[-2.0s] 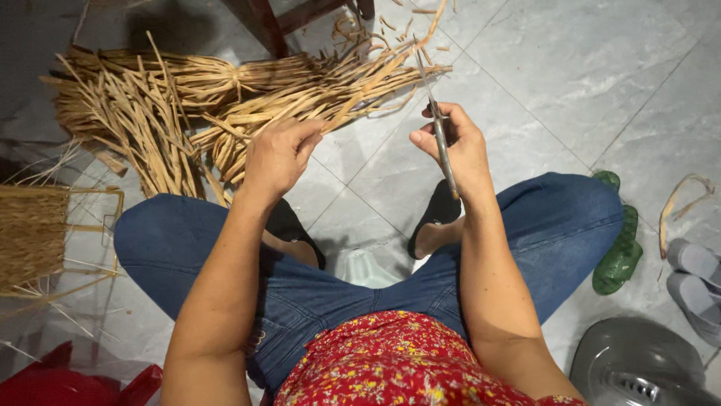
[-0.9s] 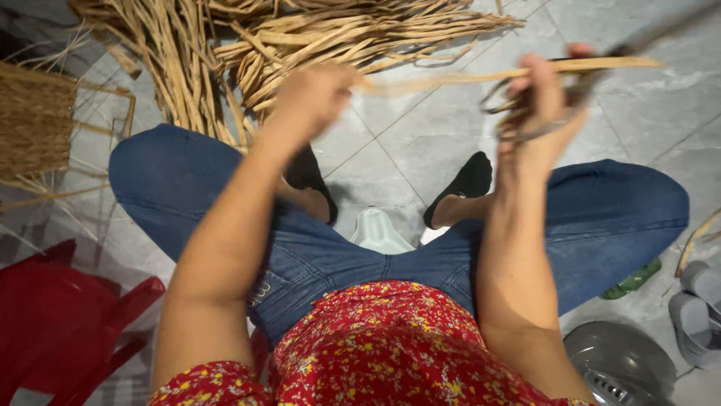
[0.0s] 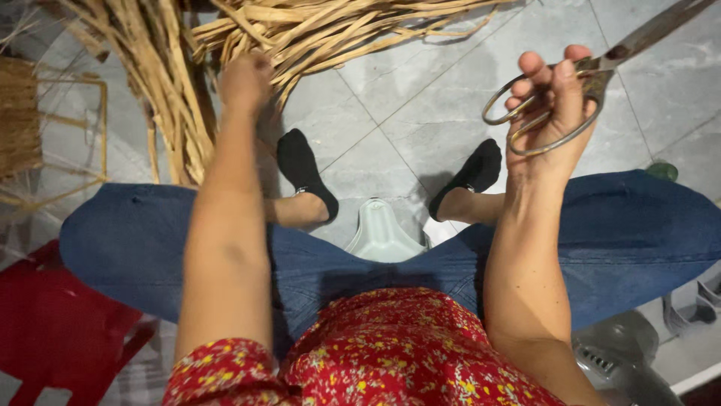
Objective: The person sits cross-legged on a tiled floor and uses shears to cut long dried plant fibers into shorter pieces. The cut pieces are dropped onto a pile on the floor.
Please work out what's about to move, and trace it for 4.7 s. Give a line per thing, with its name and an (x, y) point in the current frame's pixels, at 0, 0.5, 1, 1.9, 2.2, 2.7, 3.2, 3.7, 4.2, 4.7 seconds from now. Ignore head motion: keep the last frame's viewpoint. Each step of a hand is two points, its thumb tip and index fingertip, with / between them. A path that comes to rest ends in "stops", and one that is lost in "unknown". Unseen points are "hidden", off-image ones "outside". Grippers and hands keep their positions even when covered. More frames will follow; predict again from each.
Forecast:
metal shears: (599, 68) (585, 77) (632, 89) (593, 119) (509, 89) (561, 83) (471, 104) (461, 100) (454, 105) (465, 102)
dried plant fiber strand: hidden (376, 51) (383, 52) (337, 5) outside outside outside outside outside outside
left hand: (267, 71)/(264, 64) (306, 92)/(300, 85) (386, 69)/(380, 72) (346, 12)/outside outside outside outside outside outside outside
right hand: (570, 66)/(575, 51) (554, 80)/(558, 69) (614, 75)/(617, 58) (554, 103)/(578, 81) (462, 115)/(482, 88) (501, 100)/(531, 66) (442, 120)/(451, 96) (435, 121)/(437, 114) (428, 120)/(431, 113) (441, 112)/(443, 116)

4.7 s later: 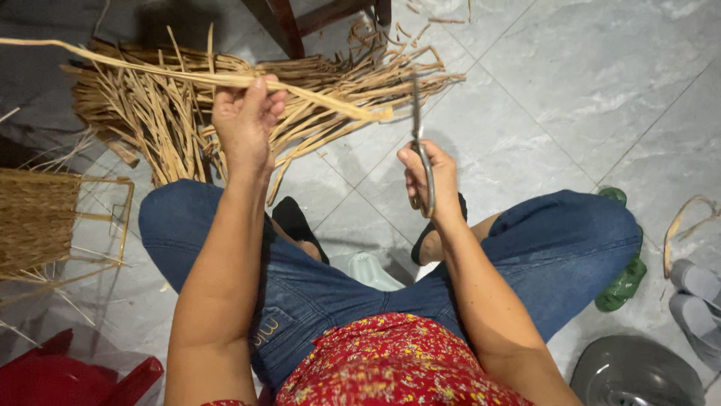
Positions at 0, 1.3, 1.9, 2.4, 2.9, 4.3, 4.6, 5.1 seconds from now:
metal shears: (417, 142) (472, 117) (490, 109) (472, 97) (465, 106) (425, 128) (393, 145) (376, 181)
dried plant fiber strand: (220, 80) (380, 88) (308, 92) hidden hidden hidden hidden hidden
dried plant fiber strand: hidden hidden hidden (333, 120) (340, 111) (387, 125) (317, 87) (296, 66)
left hand: (258, 80)/(255, 80) (312, 140)/(305, 135) (277, 136)/(273, 132) (161, 145)/(143, 140) (304, 161)/(299, 155) (372, 170)/(369, 173) (371, 140)/(368, 135) (319, 83)/(324, 73)
right hand: (401, 151)/(404, 155) (444, 142)/(463, 119) (465, 123)/(468, 124) (449, 111)/(456, 112) (443, 120)/(449, 119) (399, 152)/(408, 139) (368, 177)/(380, 156) (369, 200)/(378, 184)

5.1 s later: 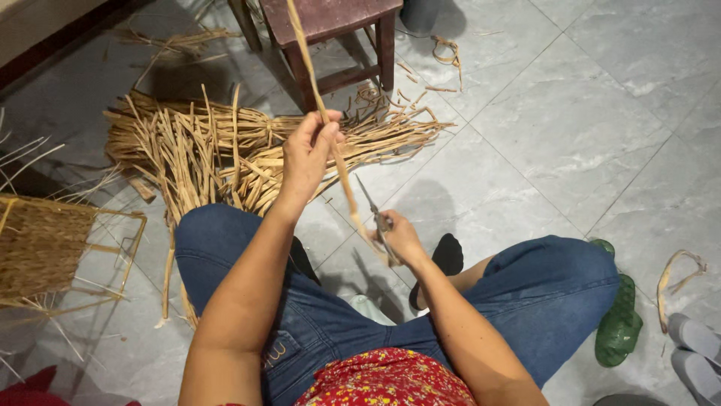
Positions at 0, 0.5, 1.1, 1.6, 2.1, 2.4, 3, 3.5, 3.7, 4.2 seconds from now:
metal shears: (377, 217) (465, 165) (475, 164) (418, 185) (459, 167) (432, 168) (471, 158) (443, 164) stops
dried plant fiber strand: (321, 107) (408, 112) (383, 137) (297, 125) (361, 135) (378, 130) (369, 108) (337, 113) (339, 106) (332, 109)
left hand: (333, 124)/(338, 116) (344, 163)/(343, 152) (347, 171)/(349, 161) (274, 115)/(284, 110) (319, 130)/(323, 119) (340, 128)/(351, 132) (280, 124)/(287, 120) (304, 131)/(308, 121) (290, 121)/(296, 115) (287, 126)/(293, 121)
right hand: (370, 234)/(379, 220) (441, 187)/(459, 168) (451, 182)/(462, 174) (404, 189)/(406, 185) (428, 171)/(449, 163) (407, 179)/(425, 165) (447, 168)/(455, 158) (421, 177)/(432, 166) (424, 177)/(435, 164) (422, 177)/(430, 170)

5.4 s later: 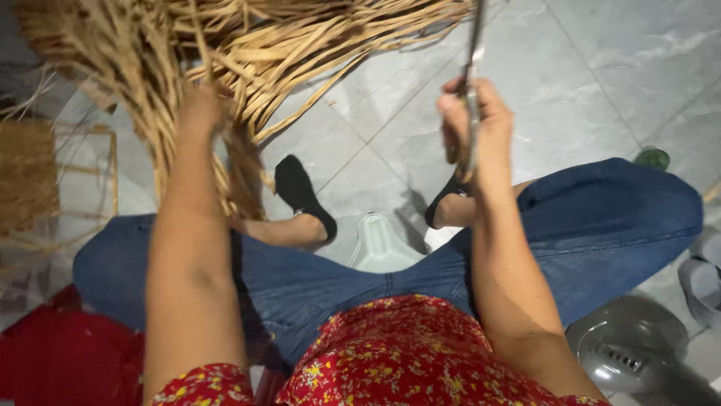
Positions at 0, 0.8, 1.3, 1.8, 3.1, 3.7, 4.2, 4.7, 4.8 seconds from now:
metal shears: (470, 85) (456, 88) (541, 83) (525, 96) (429, 118) (468, 119) (530, 95) (549, 83) (547, 83)
dried plant fiber strand: (344, 70) (398, 66) (435, 180) (347, 90) (269, 66) (261, 38) (453, 112) (427, 131) (423, 129)
left hand: (223, 98)/(221, 91) (332, 142)/(326, 142) (341, 148)/(367, 138) (330, 84)/(366, 63) (261, 39)/(276, 21) (253, 43)/(255, 34) (311, 95)/(315, 80) (308, 96)/(309, 82) (306, 94)/(307, 80)
right hand: (442, 98)/(447, 93) (431, 104)/(441, 94) (505, 99)/(506, 84) (493, 112)/(491, 94) (404, 133)/(409, 125) (436, 121)/(454, 104) (488, 116)/(516, 86) (505, 104)/(531, 94) (502, 104)/(527, 94)

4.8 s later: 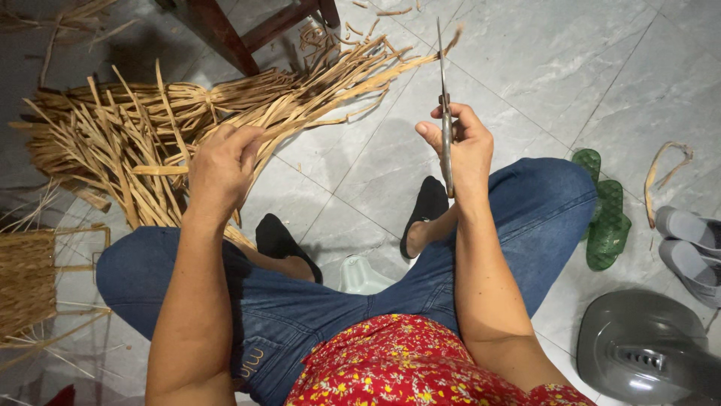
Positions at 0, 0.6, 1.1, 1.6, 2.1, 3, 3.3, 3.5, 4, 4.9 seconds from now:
metal shears: (445, 104) (442, 93) (416, 99) (416, 107) (419, 107) (358, 151) (348, 145) (351, 139) (357, 134) (348, 161)
dried plant fiber strand: (304, 120) (131, 131) hidden hidden hidden hidden hidden hidden hidden hidden
dried plant fiber strand: hidden hidden hidden hidden (304, 134) (149, 73) (188, 103) (187, 110) (187, 118) (275, 94)
left hand: (260, 142)/(261, 132) (130, 139)/(124, 131) (148, 177)/(141, 169) (261, 190)/(250, 171) (270, 178)/(270, 178) (192, 75)/(206, 74) (232, 92)/(247, 93) (241, 93)/(254, 98) (255, 94)/(267, 105) (299, 122)/(303, 118)
right hand: (416, 125)/(434, 115) (418, 107)/(430, 102) (390, 113)/(403, 104) (393, 123)/(406, 115) (396, 125)/(408, 116) (345, 167)/(344, 154) (332, 162)/(333, 147) (335, 158)/(337, 143) (342, 149)/(343, 151) (333, 184)/(339, 166)

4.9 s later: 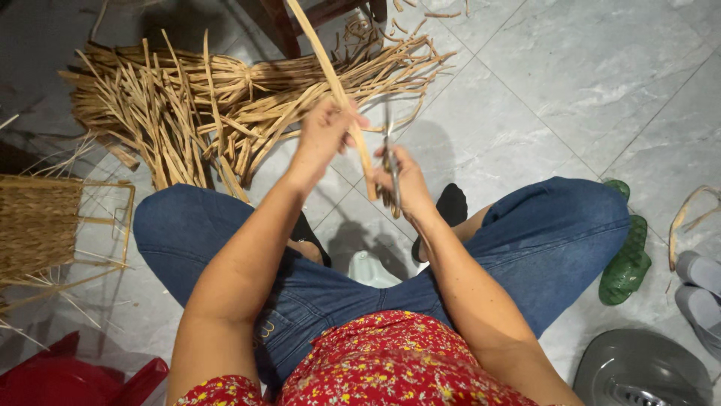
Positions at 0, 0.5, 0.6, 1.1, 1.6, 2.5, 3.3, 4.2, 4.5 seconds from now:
metal shears: (390, 156) (438, 127) (454, 117) (491, 103) (503, 101) (471, 98) (507, 86) (449, 107) (436, 116)
dried plant fiber strand: (332, 79) (342, 54) (348, 66) (353, 105) (295, 105) hidden hidden hidden hidden
dried plant fiber strand: hidden hidden hidden hidden hidden (355, 112) (402, 84) (258, 59) (231, 71)
left hand: (351, 110)/(354, 107) (311, 108)/(313, 104) (309, 115)/(308, 111) (302, 128)/(303, 125) (270, 113)/(270, 110) (311, 155)/(318, 151) (396, 103)/(395, 54) (337, 80)/(341, 71) (312, 59)/(316, 50)
right hand: (371, 175)/(379, 159) (414, 141)/(432, 126) (428, 133)/(451, 116) (462, 118)/(481, 106) (477, 107)/(484, 107) (447, 111)/(457, 107) (479, 97)/(484, 95) (406, 133)/(425, 107) (411, 128)/(416, 113)

